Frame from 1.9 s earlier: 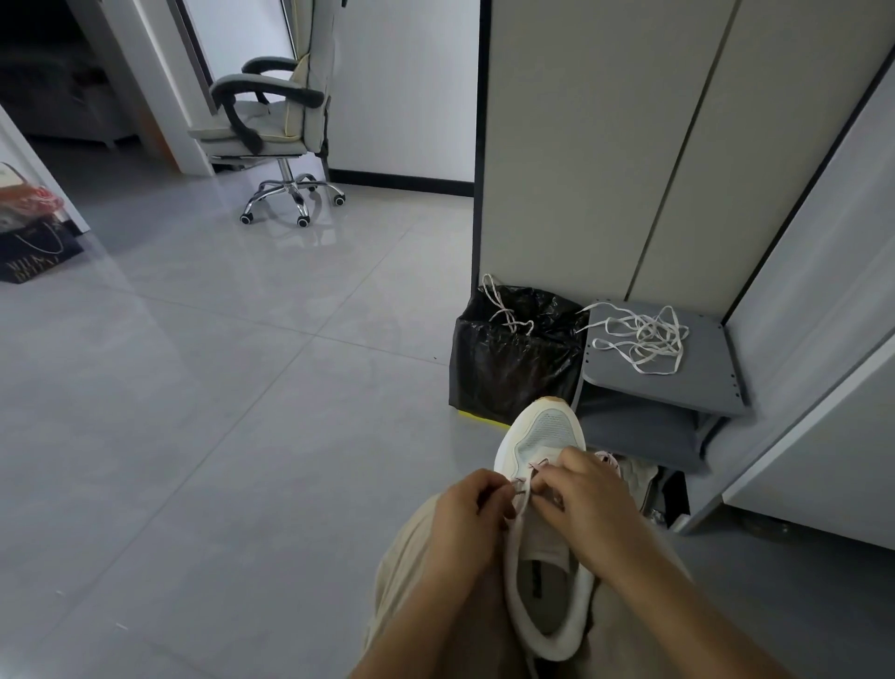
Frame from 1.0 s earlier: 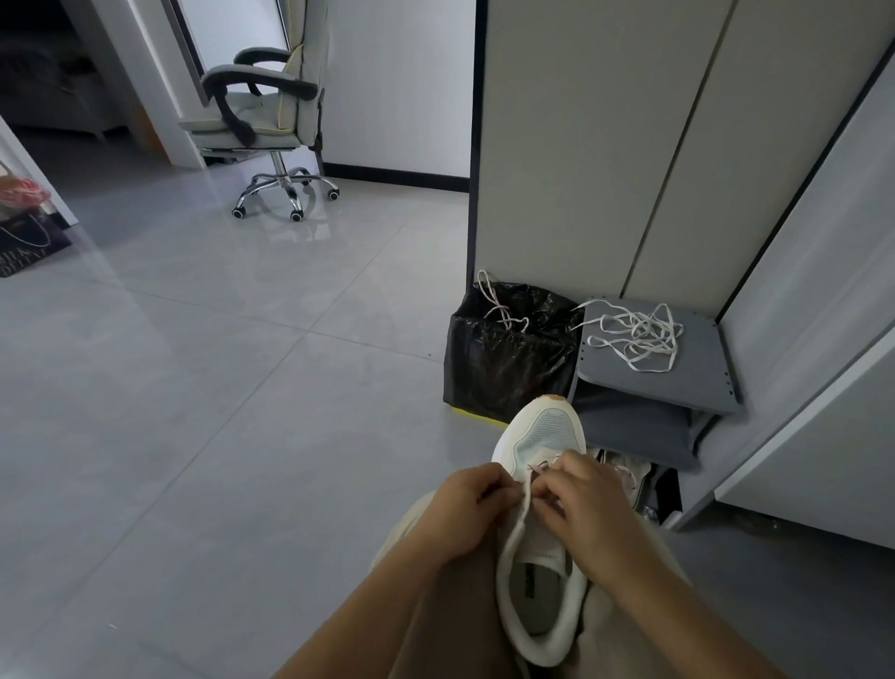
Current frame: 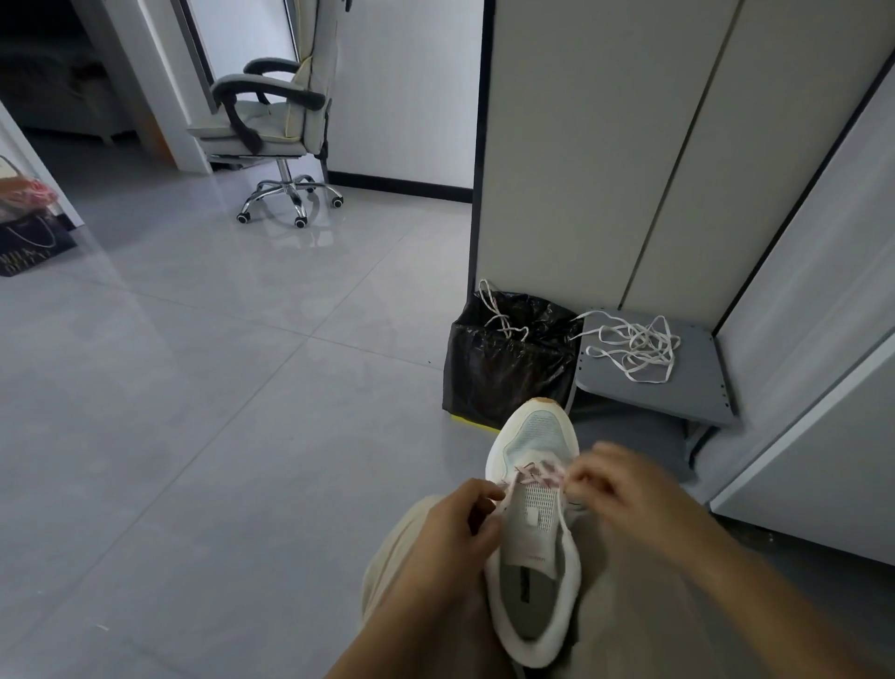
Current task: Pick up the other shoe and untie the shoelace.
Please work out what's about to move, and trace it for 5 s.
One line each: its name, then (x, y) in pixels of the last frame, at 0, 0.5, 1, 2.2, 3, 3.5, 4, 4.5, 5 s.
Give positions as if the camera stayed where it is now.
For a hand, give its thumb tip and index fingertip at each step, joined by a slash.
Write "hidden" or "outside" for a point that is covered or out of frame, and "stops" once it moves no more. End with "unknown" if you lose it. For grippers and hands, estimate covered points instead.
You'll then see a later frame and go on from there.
pink patterned shoelace: (538, 476) (550, 475) (524, 471) (566, 490) (570, 492) (536, 475) (566, 489) (464, 473) (466, 475)
left hand: (500, 509)/(512, 493) (531, 497)/(536, 482) (496, 465)/(491, 471) (512, 503)/(524, 494) (536, 514)/(537, 506) (509, 489)/(509, 467) (554, 514)/(560, 498) (557, 494)/(565, 492) (564, 474)/(570, 467)
right hand: (558, 483)/(565, 495) (535, 501)/(559, 465) (561, 501)/(566, 501) (559, 497)/(566, 502) (563, 500)/(570, 503) (556, 505)/(562, 507) (570, 489)/(568, 487) (565, 481)/(573, 491) (581, 488)/(576, 491)

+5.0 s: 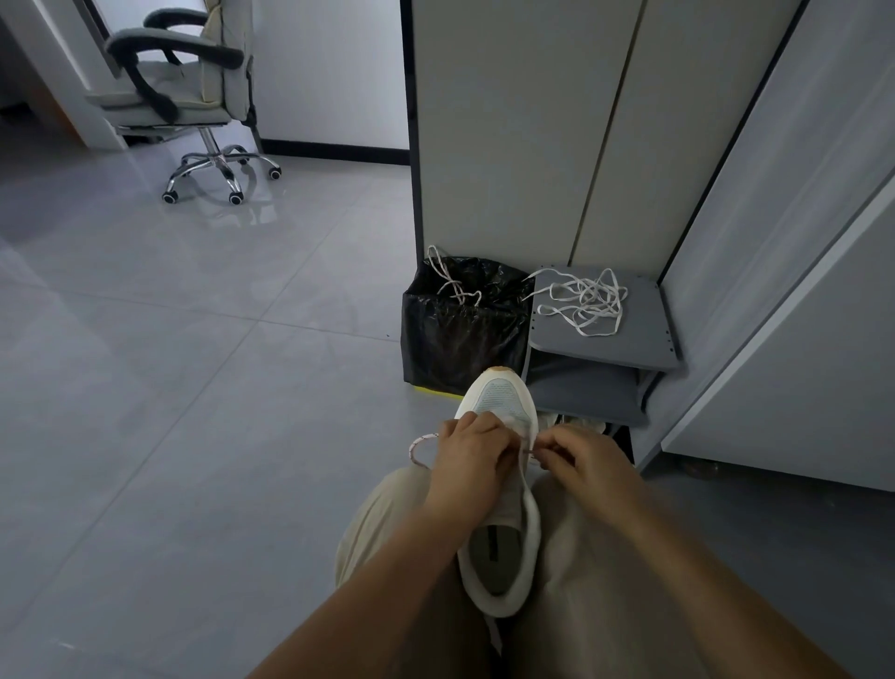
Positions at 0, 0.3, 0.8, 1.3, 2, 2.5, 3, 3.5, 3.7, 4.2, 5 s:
white sneaker: (502, 497) (503, 496) (506, 496) (497, 490) (497, 492) (489, 493) (486, 489) (481, 490) (479, 490) (479, 498) (487, 492)
pink patterned shoelace: (418, 448) (419, 446) (422, 444) (490, 438) (476, 441) (461, 446) (540, 441) (528, 444) (537, 444) (531, 411) (540, 413)
left hand: (515, 436)/(521, 428) (525, 457)/(526, 462) (520, 435)/(523, 429) (478, 445)/(480, 448) (465, 460)/(460, 463) (460, 463)/(460, 468) (453, 456)/(454, 457) (447, 458)/(446, 461) (450, 459)/(449, 457) (461, 463)/(456, 465) (462, 468)/(462, 437)
right hand: (532, 448)/(527, 451) (532, 443)/(528, 448) (528, 439)/(526, 447) (506, 464)/(513, 448) (498, 444)/(511, 450) (480, 467)/(486, 453) (597, 447)/(602, 442) (584, 451)/(597, 458) (601, 458)/(614, 457) (470, 474)/(481, 475) (552, 372)/(559, 342)

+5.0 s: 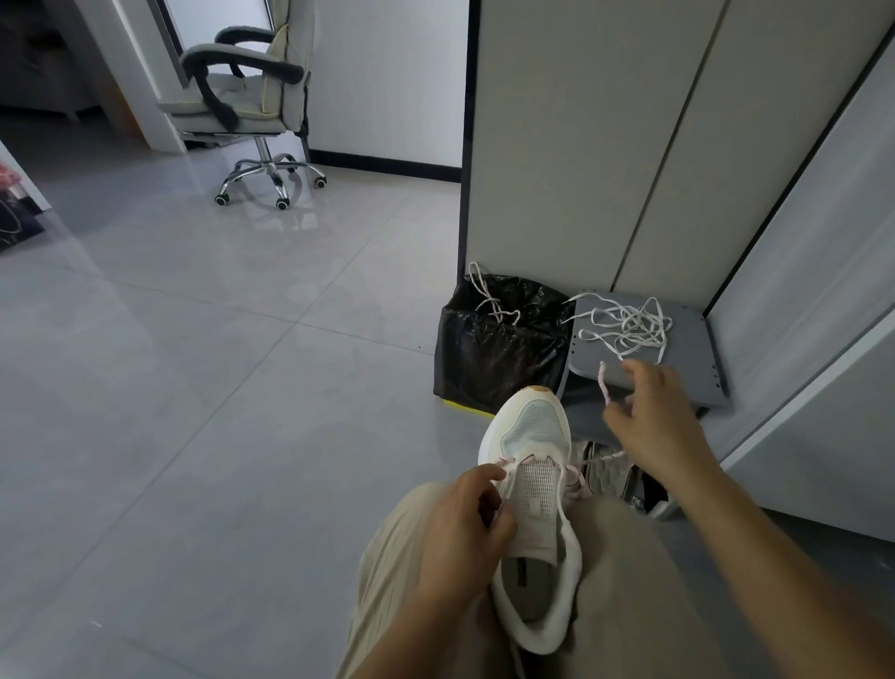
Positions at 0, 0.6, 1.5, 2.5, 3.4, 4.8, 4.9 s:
pink patterned shoelace: (587, 441) (557, 461) (556, 466) (541, 465) (561, 465) (548, 461) (459, 475)
left hand: (508, 490)/(509, 459) (534, 488)/(536, 468) (555, 467)/(542, 465) (520, 468)/(523, 464) (546, 483)/(543, 473) (533, 464)/(531, 451) (552, 503)/(558, 484)
right hand: (602, 400)/(610, 370) (560, 472)/(567, 471) (550, 473)/(556, 475) (557, 471)/(561, 478) stops

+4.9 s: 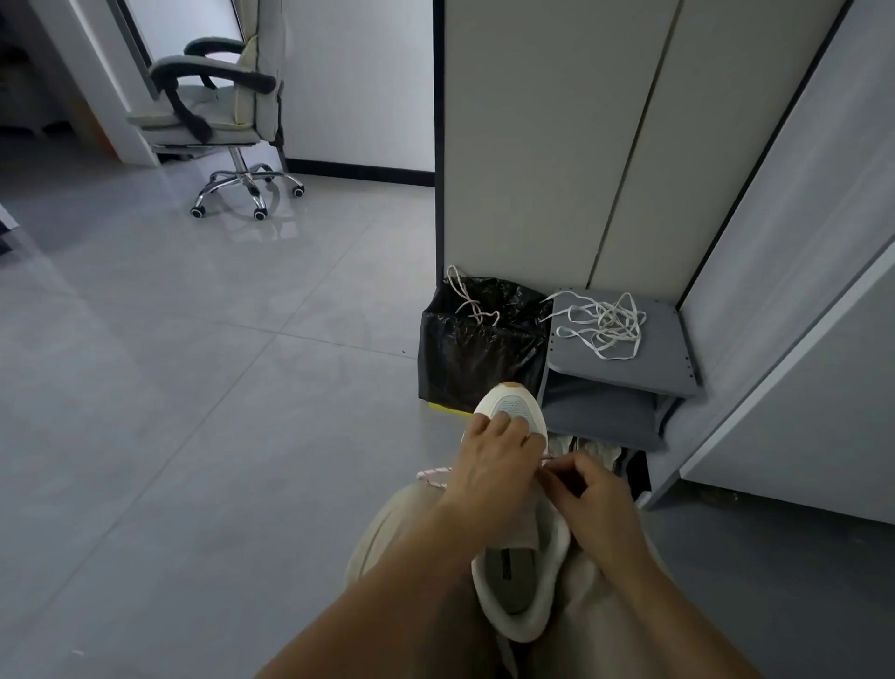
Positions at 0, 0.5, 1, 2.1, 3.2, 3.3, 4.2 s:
pink patterned shoelace: (439, 476) (463, 464) (521, 453) (566, 423) (576, 446) (646, 449) (576, 431)
left hand: (531, 498)/(536, 479) (393, 449)/(398, 450) (496, 456)/(499, 451) (514, 475)/(481, 436) (474, 474)/(476, 483) (472, 473)/(473, 483) (468, 481)/(472, 486)
right hand: (534, 470)/(539, 470) (546, 468)/(551, 478) (528, 465)/(534, 455) (561, 428)/(547, 443) (573, 440)/(561, 451) (652, 430)/(641, 419) (577, 428)/(560, 418)

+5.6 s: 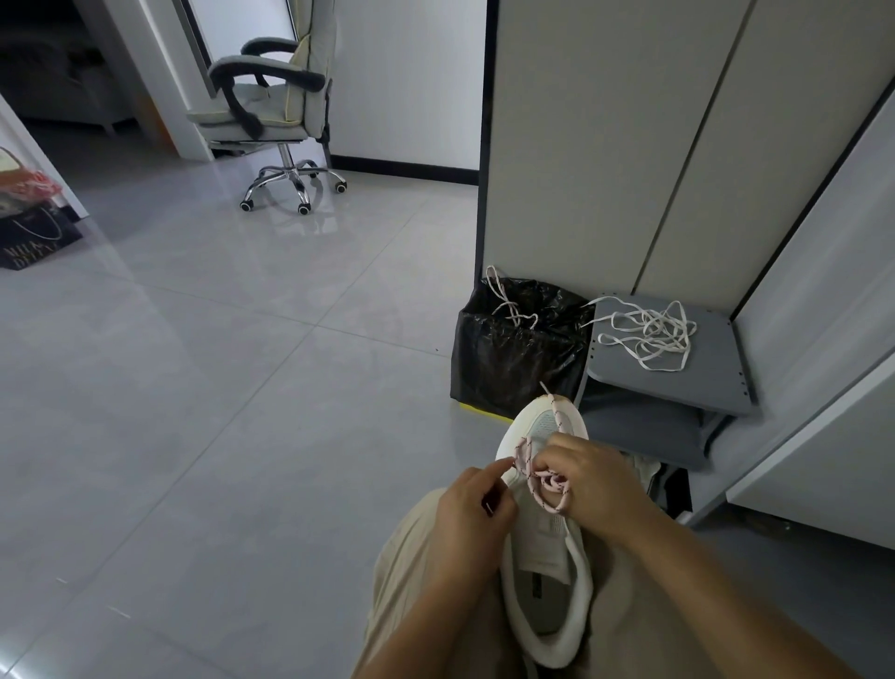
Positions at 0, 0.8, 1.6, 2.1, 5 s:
pink patterned shoelace: (545, 472) (550, 471) (563, 468) (587, 452) (517, 302)
left hand: (508, 487)/(516, 453) (512, 458)/(521, 464) (521, 475)/(531, 468) (516, 468)/(524, 464) (494, 349)/(443, 325)
right hand: (532, 478)/(541, 479) (533, 476)/(539, 477) (544, 479)/(548, 472) (563, 446)/(555, 439) unknown

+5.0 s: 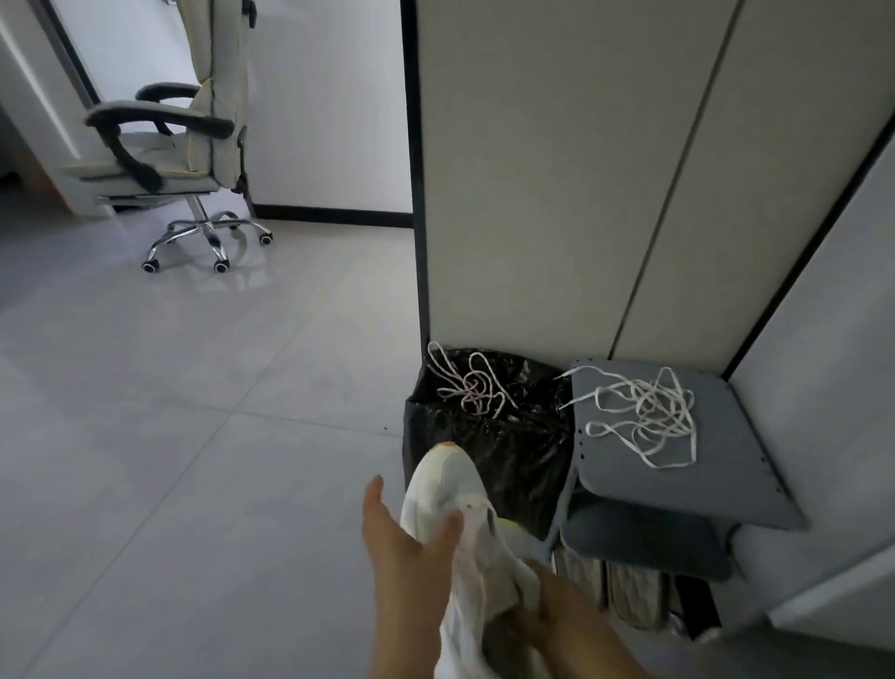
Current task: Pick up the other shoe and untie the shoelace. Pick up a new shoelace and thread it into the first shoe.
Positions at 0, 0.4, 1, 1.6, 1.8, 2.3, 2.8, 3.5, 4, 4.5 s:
white sneaker: hidden (432, 624) (444, 640) (450, 658) (446, 667) (455, 650) (455, 650) (455, 650) (455, 650) hidden
white flat shoelace: (652, 413) (652, 413) (652, 413) (652, 413) (652, 413) (652, 413) (646, 402) (702, 400) (705, 423) (745, 454)

